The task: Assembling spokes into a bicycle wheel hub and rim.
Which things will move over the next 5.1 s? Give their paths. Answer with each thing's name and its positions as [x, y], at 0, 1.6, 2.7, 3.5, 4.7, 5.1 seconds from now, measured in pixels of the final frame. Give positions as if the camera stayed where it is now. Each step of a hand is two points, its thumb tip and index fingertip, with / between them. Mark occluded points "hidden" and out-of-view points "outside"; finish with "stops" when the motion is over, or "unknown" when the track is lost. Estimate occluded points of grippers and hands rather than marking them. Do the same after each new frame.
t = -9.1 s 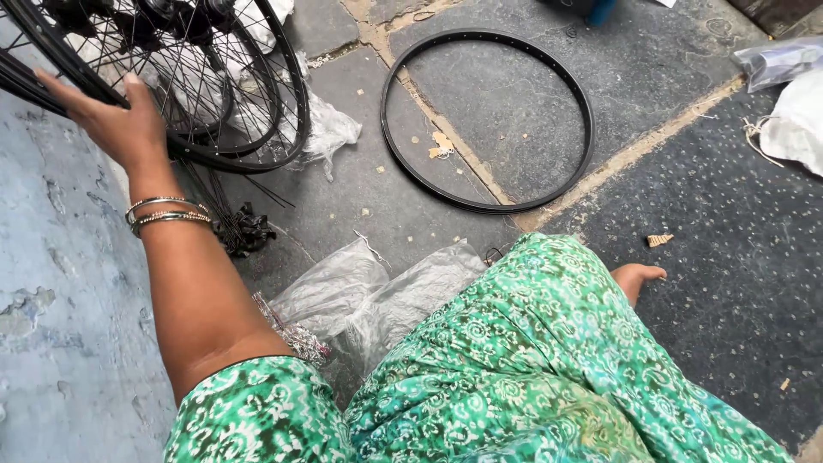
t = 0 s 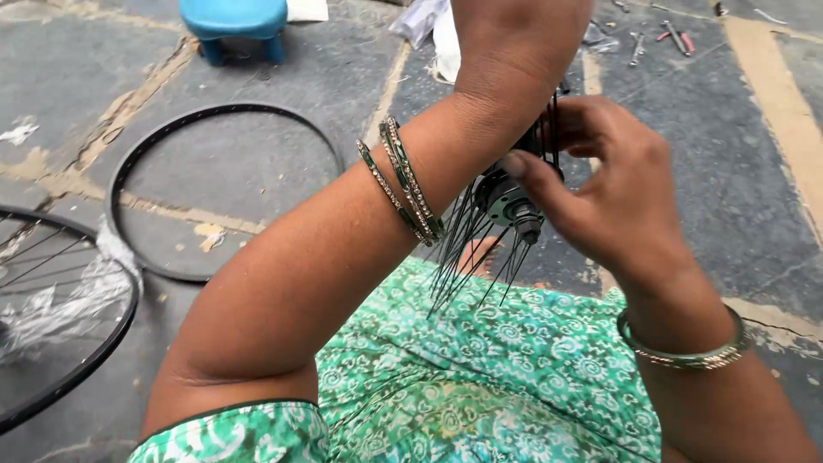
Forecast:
black wheel hub with loose spokes: [509, 195] [515, 203] [526, 185] [524, 215] [523, 208] [508, 188]
left hand: outside/[565, 10] [537, 79]/[538, 109] [593, 51]/[578, 86] [601, 95]/[586, 118] [578, 85]/[571, 106] [559, 59]/[552, 82]
right hand: [515, 150]/[544, 115] outside outside [581, 184]/[559, 145] [645, 20]/outside [589, 226]/[557, 165]

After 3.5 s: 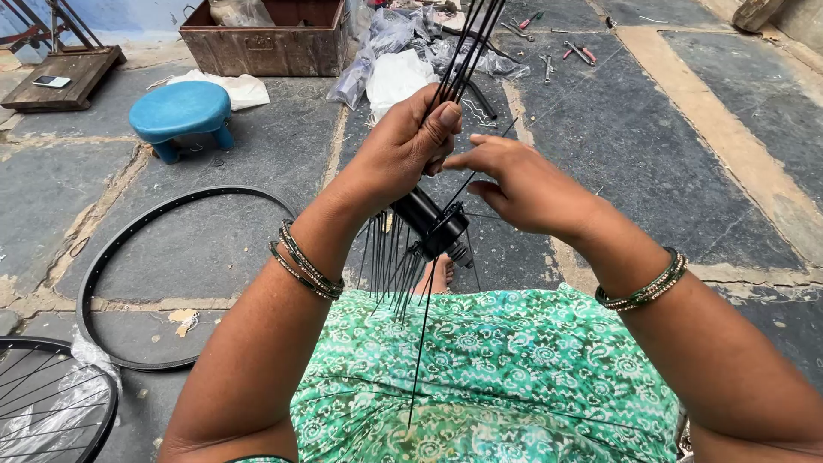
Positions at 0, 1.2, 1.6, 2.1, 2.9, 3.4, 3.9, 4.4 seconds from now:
black wheel hub with loose spokes: [427, 219] [426, 213] [410, 200] [415, 204] [440, 199] [441, 204] [439, 206] [435, 195]
left hand: [454, 108]/[455, 128] [435, 104]/[441, 121] [410, 88]/[418, 106] [422, 86]/[426, 107] [468, 94]/[473, 101] [446, 93]/[455, 107] [442, 88]/[449, 114] [436, 62]/[454, 88]
right hand: [475, 183]/[447, 155] [469, 46]/[481, 9] [488, 217]/[452, 172] [467, 211]/[470, 195] [477, 92]/[460, 84] [542, 57]/[513, 65] [443, 121]/[418, 142] [427, 120]/[413, 154]

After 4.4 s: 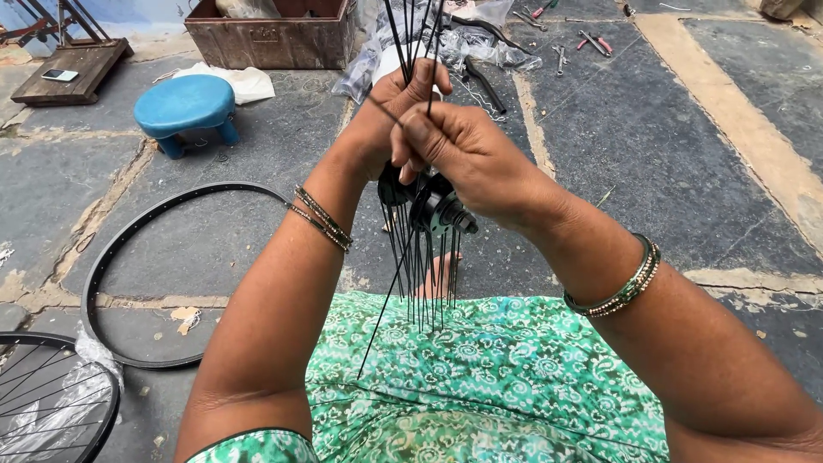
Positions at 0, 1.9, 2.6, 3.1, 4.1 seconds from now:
bare black bicycle rim: [195, 275] [211, 180] [438, 88] [441, 121] [426, 131]
black wheel hub with loose spokes: [424, 201] [565, 190] [514, 190] [494, 184] [468, 209]
left hand: [426, 59]/[447, 87] [260, 173]/[253, 180] [423, 166]/[423, 163] [436, 225]/[437, 220] [426, 226]/[434, 208]
right hand: [411, 124]/[399, 159] [647, 131]/[638, 141] [557, 129]/[547, 141] [519, 130]/[509, 145] [478, 149]/[468, 161]

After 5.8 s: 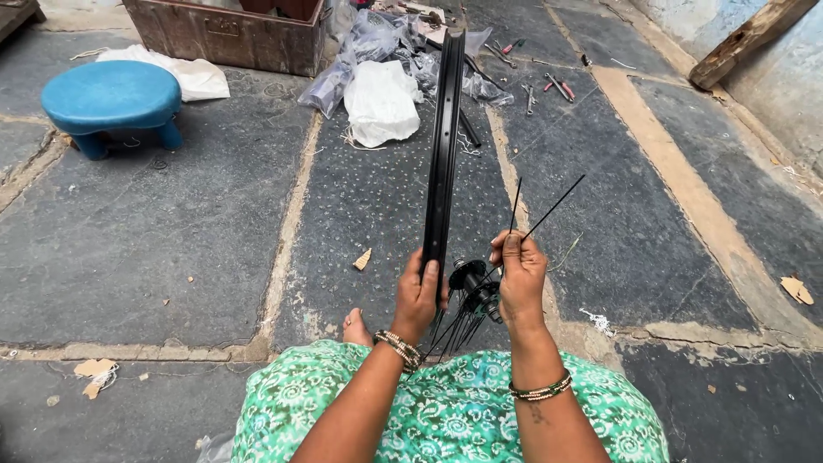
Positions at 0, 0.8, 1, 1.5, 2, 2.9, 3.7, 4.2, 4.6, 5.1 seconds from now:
bare black bicycle rim: [444, 174] [444, 181] [448, 182] [463, 204] [467, 203] [464, 201] [464, 201] [472, 191] [475, 186] [470, 185]
black wheel hub with loose spokes: [477, 288] [478, 287] [480, 290] [480, 299] [485, 305] stops
left hand: [434, 265]/[438, 249] [438, 261]/[438, 234] [437, 272]/[439, 245] [437, 306]/[445, 287] [443, 314]/[448, 296] [444, 325]/[444, 307] [435, 320]/[435, 303] [431, 301]/[434, 284] [438, 291]/[439, 270] [426, 287]/[429, 266]

